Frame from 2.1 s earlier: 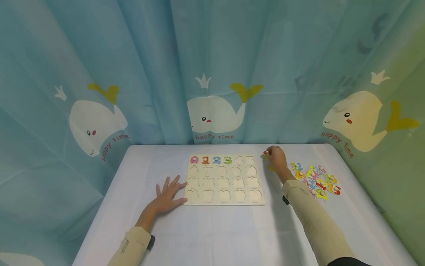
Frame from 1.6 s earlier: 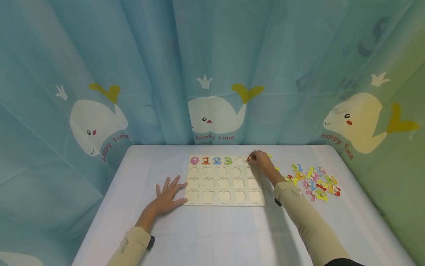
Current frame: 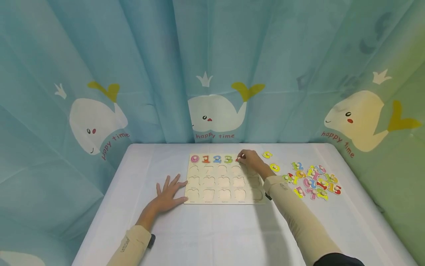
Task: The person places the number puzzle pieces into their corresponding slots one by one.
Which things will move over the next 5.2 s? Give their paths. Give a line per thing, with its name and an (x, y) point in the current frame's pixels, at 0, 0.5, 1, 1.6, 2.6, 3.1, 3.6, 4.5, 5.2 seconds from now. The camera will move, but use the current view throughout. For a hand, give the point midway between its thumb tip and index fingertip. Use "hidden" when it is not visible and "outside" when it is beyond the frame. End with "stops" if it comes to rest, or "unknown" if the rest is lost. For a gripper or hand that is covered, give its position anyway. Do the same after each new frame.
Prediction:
yellow number 5 piece: (267, 155) (267, 155) (266, 155) (251, 159) stops
right hand: (239, 158) (267, 153) (268, 155) (253, 159) (250, 159) (250, 159) (250, 159) (274, 158) (286, 177)

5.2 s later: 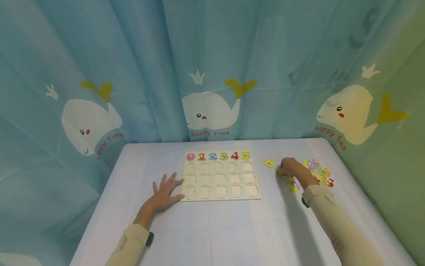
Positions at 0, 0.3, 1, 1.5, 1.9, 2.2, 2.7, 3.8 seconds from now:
green number 6 piece: (281, 174) (281, 173) (249, 161) (227, 165) (212, 167) (203, 168) (194, 167) (190, 168)
right hand: (281, 172) (280, 174) (249, 162) (226, 166) (211, 166) (201, 169) (192, 167) (191, 165)

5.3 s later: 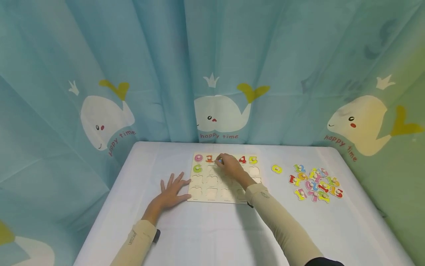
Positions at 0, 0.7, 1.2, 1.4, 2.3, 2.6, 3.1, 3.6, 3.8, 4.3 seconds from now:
pink number 7 piece: (313, 196) (313, 196) (313, 196) (313, 196) (313, 196) (313, 196) (314, 196) (304, 192) (297, 187) (271, 176)
right hand: (216, 162) (247, 157) (278, 158) (288, 162) (311, 171) (314, 175) (312, 195) (308, 191) (297, 187) (273, 177)

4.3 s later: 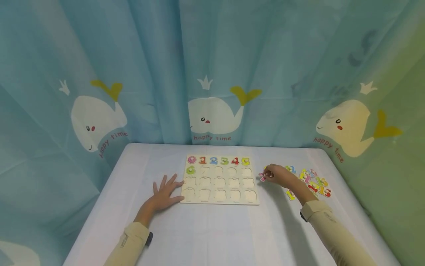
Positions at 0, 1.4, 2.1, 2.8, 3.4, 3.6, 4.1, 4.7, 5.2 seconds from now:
pink number 7 piece: (263, 177) (218, 173) (209, 172) (206, 169) stops
right hand: (265, 177) (219, 173) (211, 171) (206, 168) (205, 170) (205, 170) (208, 167) (231, 164) (264, 165)

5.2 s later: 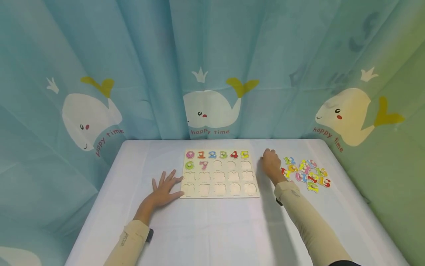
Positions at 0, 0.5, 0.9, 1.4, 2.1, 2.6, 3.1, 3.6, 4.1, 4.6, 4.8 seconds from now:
yellow number 8 piece: (265, 161) (262, 158) (238, 160) (220, 165) stops
orange number 9 piece: (292, 168) (292, 168) (292, 168) (292, 168) (292, 168) (292, 168) (292, 168) (291, 167) (279, 161) (257, 161) (250, 163)
right hand: (263, 158) (265, 161) (241, 161) (221, 166) (218, 164) (253, 163) (294, 169) (292, 167) (280, 163) (259, 163) (251, 164)

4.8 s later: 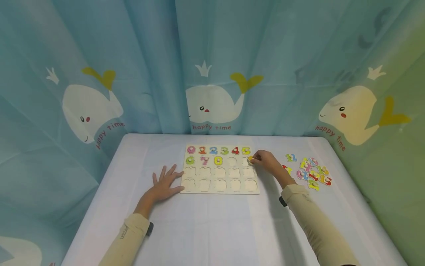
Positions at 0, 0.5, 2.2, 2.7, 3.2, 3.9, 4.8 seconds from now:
orange number 9 piece: (252, 160) (237, 161) (232, 162) stops
blue and pink number 10 piece: (313, 162) (313, 162) hidden hidden (309, 160) (289, 152) (273, 154)
right hand: (253, 161) (237, 162) unknown

